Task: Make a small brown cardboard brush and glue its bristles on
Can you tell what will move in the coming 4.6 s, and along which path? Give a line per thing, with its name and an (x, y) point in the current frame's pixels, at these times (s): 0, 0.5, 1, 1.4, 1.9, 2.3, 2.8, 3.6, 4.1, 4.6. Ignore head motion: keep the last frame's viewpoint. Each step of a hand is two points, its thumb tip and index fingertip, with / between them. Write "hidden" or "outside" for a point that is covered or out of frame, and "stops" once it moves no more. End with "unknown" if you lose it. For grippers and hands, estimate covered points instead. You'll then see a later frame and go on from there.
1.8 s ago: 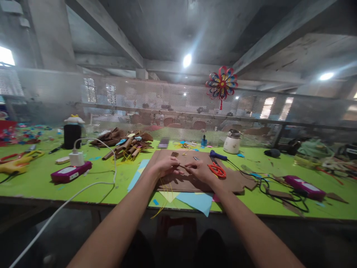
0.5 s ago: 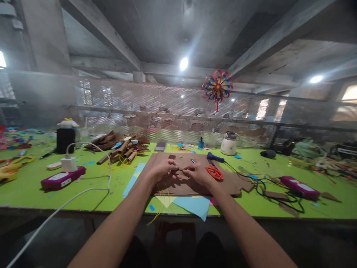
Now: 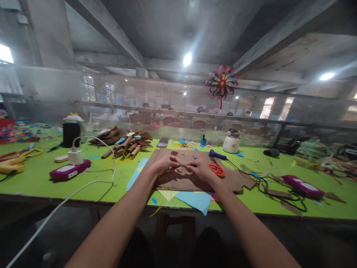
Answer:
left hand: (183, 165)/(180, 164) (183, 165)/(180, 168) (185, 163)/(182, 168) (186, 165)/(184, 170) (185, 167)/(184, 171) (185, 168)/(185, 172) (185, 168)/(185, 172) (183, 160)/(180, 163) (186, 167)/(191, 169) (186, 163)/(185, 163)
right hand: (187, 168)/(184, 169) (188, 167)/(185, 168) (189, 166)/(188, 168) (190, 166)/(189, 168) (188, 167)/(186, 170) (187, 168)/(186, 171) (187, 168)/(188, 171) (193, 160)/(191, 156) (189, 166)/(185, 166) (187, 167)/(190, 174)

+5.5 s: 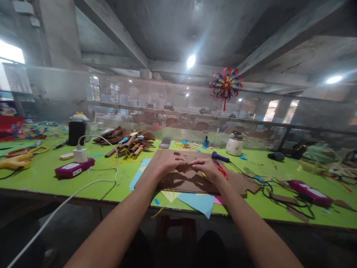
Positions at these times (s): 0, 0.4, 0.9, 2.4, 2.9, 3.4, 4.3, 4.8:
left hand: (186, 164)/(186, 168) (191, 166)/(191, 175) (190, 170)/(189, 175) (190, 168)/(184, 176) unknown
right hand: (193, 168)/(189, 165) (192, 170)/(188, 168) (192, 171)/(189, 169) (191, 168)/(193, 172) (192, 169)/(195, 173) stops

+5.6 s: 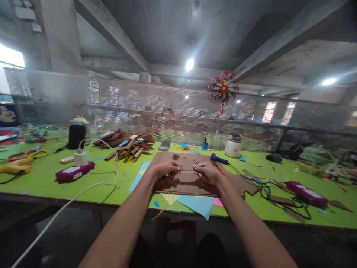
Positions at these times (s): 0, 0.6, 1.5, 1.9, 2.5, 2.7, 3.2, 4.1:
left hand: (184, 170)/(178, 174) (189, 172)/(190, 177) (186, 171)/(184, 172) (186, 172)/(185, 171) (184, 174)/(184, 172) (185, 175)/(184, 173) (182, 174)/(183, 171) (183, 171)/(182, 167)
right hand: (194, 167)/(200, 173) (193, 168)/(190, 167) (188, 174)/(185, 175) (189, 174)/(186, 173) (188, 175)/(186, 175) (186, 175)/(184, 176) (185, 174)/(181, 176) (189, 170)/(183, 169)

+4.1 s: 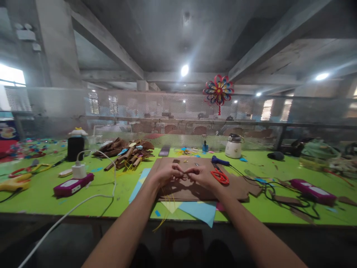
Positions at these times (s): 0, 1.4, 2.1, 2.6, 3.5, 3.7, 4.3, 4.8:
left hand: (184, 176)/(182, 172) (188, 174)/(187, 180) (188, 174)/(186, 178) (189, 176)/(187, 182) (192, 176)/(189, 180) (192, 176)/(189, 181) (191, 176)/(186, 181) (188, 175)/(185, 180)
right hand: (189, 176)/(183, 175) (191, 178)/(189, 177) (189, 175)/(191, 179) (191, 174)/(195, 179) (192, 173)/(196, 177) (191, 176)/(194, 179) (192, 173)/(195, 180) (193, 171)/(198, 176)

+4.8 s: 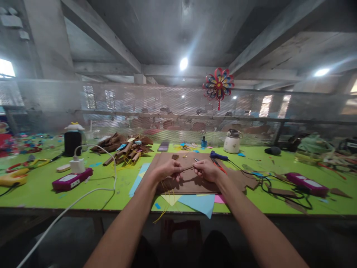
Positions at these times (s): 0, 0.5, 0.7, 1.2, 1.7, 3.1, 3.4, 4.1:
folded brown cardboard strip: (187, 167) (186, 164) (188, 162) (186, 166) (186, 178) (189, 182) stops
left hand: (187, 170)/(183, 174) (185, 166)/(181, 169) (187, 165)/(186, 169) (185, 161)/(186, 165) (186, 180)/(185, 180) (182, 178)/(181, 182) (185, 178)/(184, 182) (186, 179)/(183, 182)
right hand: (192, 165)/(197, 171) (197, 160)/(197, 163) (192, 166)/(189, 164) (189, 171)/(190, 175) (189, 181)/(190, 184) (198, 181)/(196, 184) stops

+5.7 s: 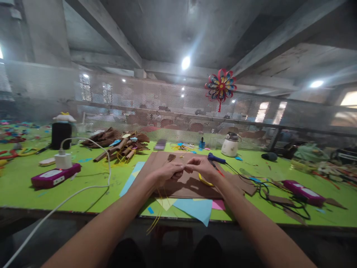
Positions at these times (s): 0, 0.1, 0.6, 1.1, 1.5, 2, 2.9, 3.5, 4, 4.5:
folded brown cardboard strip: (185, 167) (185, 167) (188, 166) (188, 166) (188, 167) (188, 166) (187, 166) (188, 161) (192, 169) (191, 170)
left hand: (185, 166)/(189, 175) (186, 166)/(189, 175) (188, 169)/(191, 173) (189, 170)/(189, 175) (188, 168)/(189, 175) (187, 168)/(187, 177) (187, 168)/(187, 174) (181, 165)/(188, 162) (191, 178)/(196, 166) (185, 161)/(184, 172)
right hand: (186, 168)/(186, 169) (188, 167)/(187, 169) (190, 165)/(189, 169) (190, 165)/(191, 169) (192, 163)/(194, 167) (193, 162)/(191, 166) (193, 166)/(190, 165) (196, 160)/(195, 166) stops

